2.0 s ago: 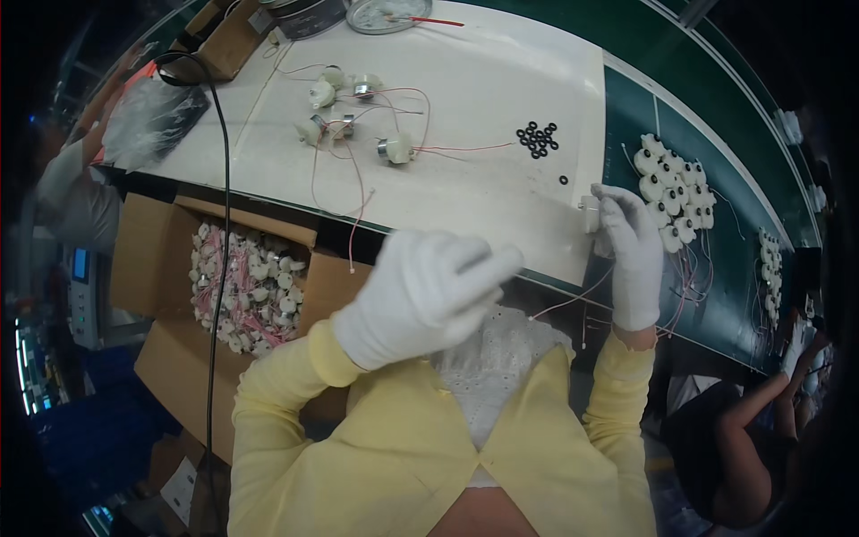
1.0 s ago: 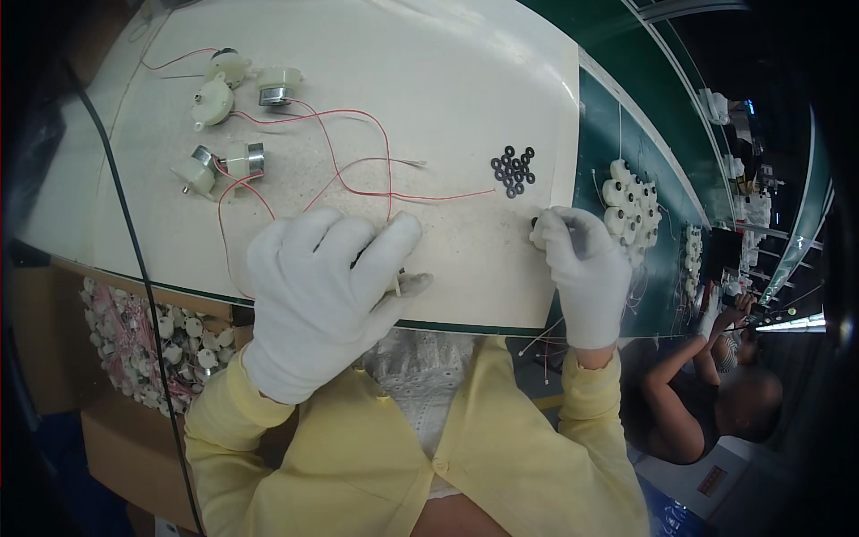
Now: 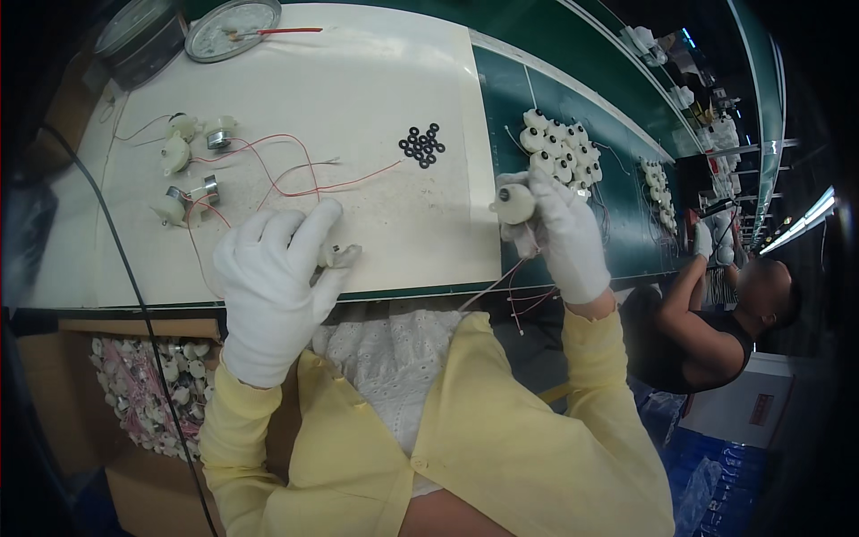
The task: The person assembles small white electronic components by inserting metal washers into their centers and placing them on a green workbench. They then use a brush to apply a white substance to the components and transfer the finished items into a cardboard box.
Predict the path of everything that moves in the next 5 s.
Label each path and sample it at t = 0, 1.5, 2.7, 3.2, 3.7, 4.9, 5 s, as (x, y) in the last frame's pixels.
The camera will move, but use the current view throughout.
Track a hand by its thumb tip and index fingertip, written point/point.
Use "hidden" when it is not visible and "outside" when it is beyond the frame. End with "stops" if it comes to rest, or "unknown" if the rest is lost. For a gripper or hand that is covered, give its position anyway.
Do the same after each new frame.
white geared motor with red wires: (329, 252) (454, 282) (472, 167) (451, 154) (449, 156) (626, 203) (614, 198)
small black washer: hidden hidden hidden hidden (443, 162) (627, 197) (613, 191)
left hand: (338, 255)/(331, 210) (474, 307)/(434, 180) (277, 140)/(266, 149) (295, 172)/(284, 139) (290, 176)/(284, 137) (276, 180)/(284, 131) (279, 178)/(284, 133)
right hand: (534, 172)/(502, 187) (430, 328)/(470, 270) (485, 151)/(463, 148) (470, 160)/(456, 138) (469, 161)/(457, 148) (634, 200)/(620, 192) (623, 192)/(615, 186)

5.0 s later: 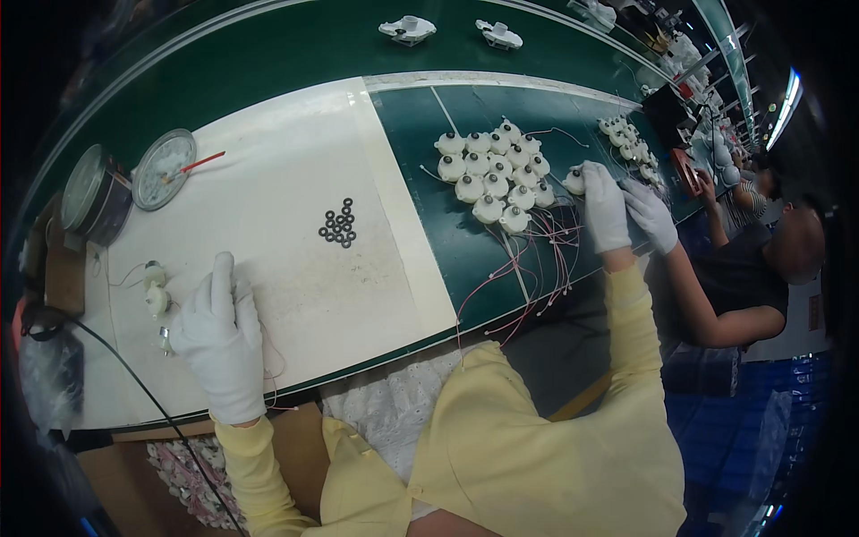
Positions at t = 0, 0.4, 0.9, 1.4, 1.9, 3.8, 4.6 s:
white geared motor with red wires: (577, 180) (557, 180) hidden hidden hidden hidden (551, 176)
white geared motor with red wires: hidden hidden hidden (452, 291) (383, 236) (400, 242) (576, 207)
white geared motor with red wires: (180, 337) (180, 337) (180, 337) hidden hidden (263, 354) (261, 351)
small black washer: (576, 172) (556, 174) hidden hidden hidden hidden (555, 175)
left hand: (238, 292)/(225, 257) (239, 292)/(226, 255) (381, 370)/(387, 363) (188, 311)/(170, 299) (251, 333)/(227, 310) (290, 332)/(259, 306) (273, 333)/(254, 305)
right hand: (585, 170)/(577, 165) (562, 167)/(560, 155) (594, 238)/(511, 195) (467, 208)/(437, 264) (396, 193)/(387, 208) (408, 196)/(390, 227) (584, 191)/(578, 186)

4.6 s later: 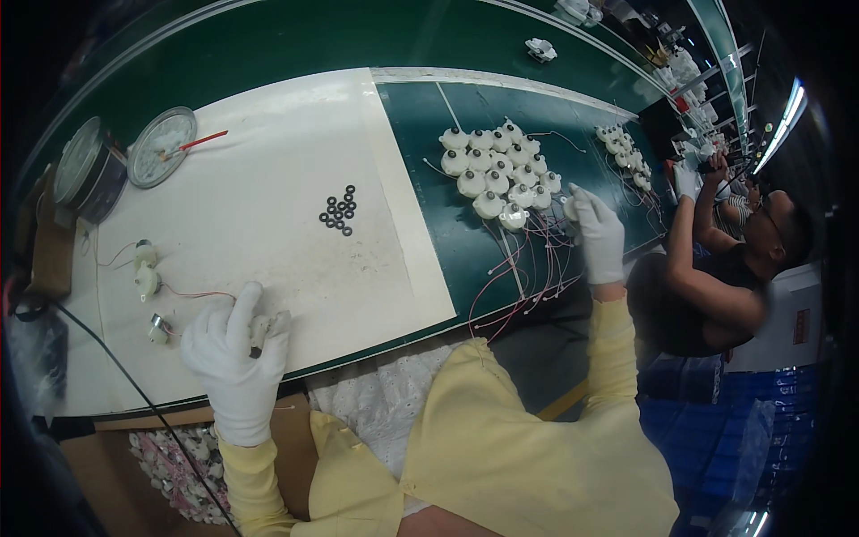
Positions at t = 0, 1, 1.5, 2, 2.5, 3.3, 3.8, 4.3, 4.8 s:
white geared motor with red wires: (572, 209) (556, 197) stops
white geared motor with red wires: (259, 336) (288, 369) (430, 301) (407, 233) (371, 220) (385, 264) (379, 259) (432, 234) (440, 268)
white geared motor with red wires: (160, 329) (160, 329) (160, 329) (191, 333) (228, 337) stops
small black washer: hidden hidden hidden (349, 230) (349, 230) (371, 267) (399, 245) (425, 226) (480, 220)
left hand: (269, 319)/(252, 288) (310, 351)/(293, 320) (301, 291)/(267, 252) (196, 320)/(176, 304) (247, 327)/(221, 309) (255, 332)/(225, 321) (243, 327)/(219, 316) stops
right hand: (580, 194)/(573, 189) (579, 186)/(586, 182) (451, 231)/(392, 272) (404, 211)/(414, 216) (383, 211)/(379, 195) (386, 253)/(399, 246) (378, 262)/(396, 252) (452, 223)/(440, 210) (450, 277)/(444, 242)

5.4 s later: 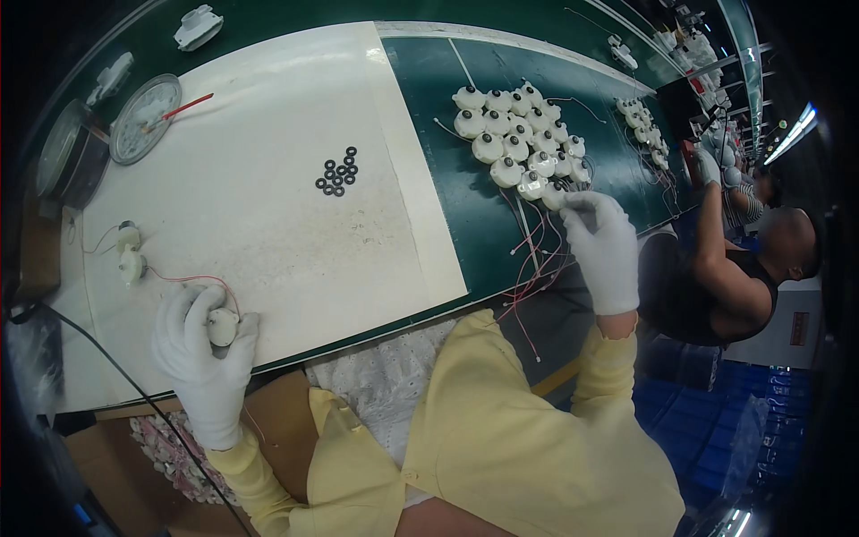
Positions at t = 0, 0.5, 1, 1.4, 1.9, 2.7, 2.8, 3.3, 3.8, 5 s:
white geared motor with red wires: (221, 326) (306, 341) (420, 351) hidden hidden (625, 258) (622, 254) (627, 242) (458, 229) (373, 169)
left hand: (245, 323)/(214, 297) (322, 383)/(298, 369) (406, 270)/(399, 178) (590, 177)/(604, 144) (573, 161)/(590, 131) (526, 102)/(537, 86) (516, 107)/(524, 88) (199, 90)/(173, 54) (199, 269)/(186, 240) (244, 297)/(220, 278)
right hand: (569, 216)/(571, 195) (599, 253)/(537, 203) (400, 295)/(364, 347) (493, 390)/(458, 409) (609, 332)/(571, 329) (630, 230)/(609, 260) (634, 235)/(614, 254) (644, 234)/(618, 222) (471, 214)/(454, 196) (391, 146)/(399, 136)

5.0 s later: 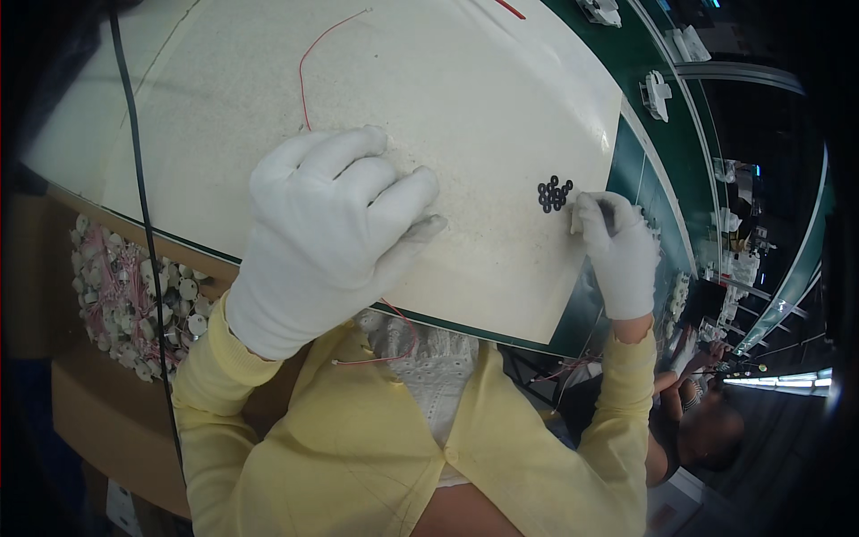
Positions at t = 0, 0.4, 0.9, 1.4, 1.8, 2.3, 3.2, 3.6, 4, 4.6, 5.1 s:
white geared motor with red wires: (577, 217) (574, 220) (573, 211) (568, 257) (567, 260) (684, 384) (639, 327) (634, 317) stops
white geared motor with red wires: hidden hidden hidden hidden hidden hidden hidden hidden hidden (552, 318) (588, 308)
small black washer: hidden hidden hidden hidden (561, 251) (688, 381) (651, 329) (636, 310) stops
left hand: (414, 220)/(419, 185) (411, 222)/(415, 187) (412, 222)/(415, 191) (406, 222)/(420, 186) (399, 215)/(431, 181) (388, 209)/(415, 180) (374, 190)/(392, 164) (367, 187)/(384, 161) (371, 196)/(398, 170) (577, 324)/(621, 257) (385, 168)/(386, 125)
right hand: (585, 206)/(585, 197) (583, 229)/(584, 200) (577, 211)/(578, 192) (571, 267)/(581, 246) (565, 270)/(569, 250) (679, 396)/(680, 363) (648, 324)/(635, 315) (635, 316)/(640, 305) (637, 317)/(648, 311) (593, 347)/(667, 327) (576, 314)/(588, 259)

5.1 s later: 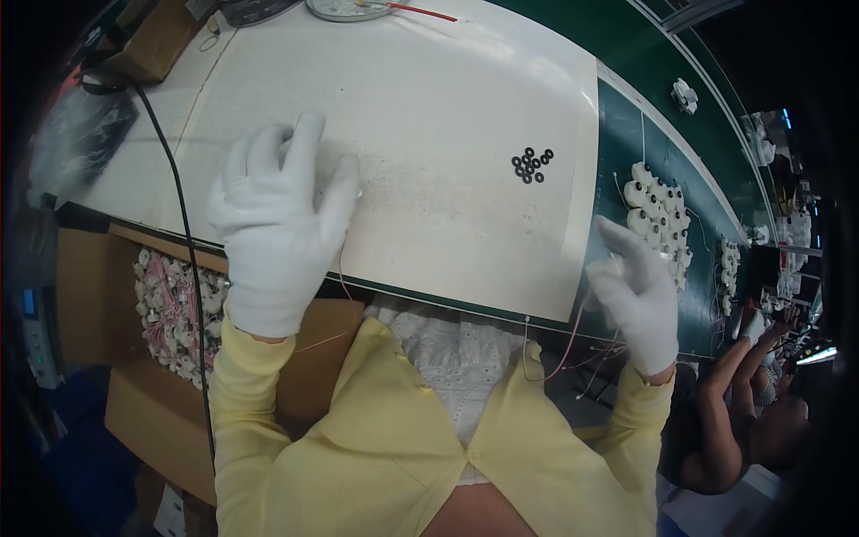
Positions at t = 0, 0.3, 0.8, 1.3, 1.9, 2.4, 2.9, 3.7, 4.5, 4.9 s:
white geared motor with red wires: (607, 278) (575, 207) (566, 185) (558, 173) (561, 206) (684, 267) (740, 308) (687, 240) hidden hidden
white geared motor with red wires: hidden hidden (381, 225) (382, 224) (381, 220) (364, 213) (346, 210) (344, 214) (532, 288) (609, 322)
small black washer: (540, 177) (540, 177) (540, 177) (540, 177) (547, 206) (693, 257) (747, 313) hidden hidden hidden
left hand: (348, 168)/(335, 133) (378, 202)/(369, 188) (391, 204)/(381, 180) (390, 202)/(381, 179) (387, 205)/(380, 181) (378, 202)/(376, 170) (365, 201)/(368, 170) (360, 199)/(369, 172) (623, 328)/(623, 312) (217, 300)/(215, 304)
right hand: (588, 283)/(595, 225) (566, 208)/(581, 180) (574, 183)/(574, 162) (569, 186)/(558, 160) (567, 215)/(564, 201) (697, 259)/(660, 245) (756, 305)/(737, 275) (694, 228)/(689, 222) (502, 302)/(528, 244) (625, 255)/(572, 265)

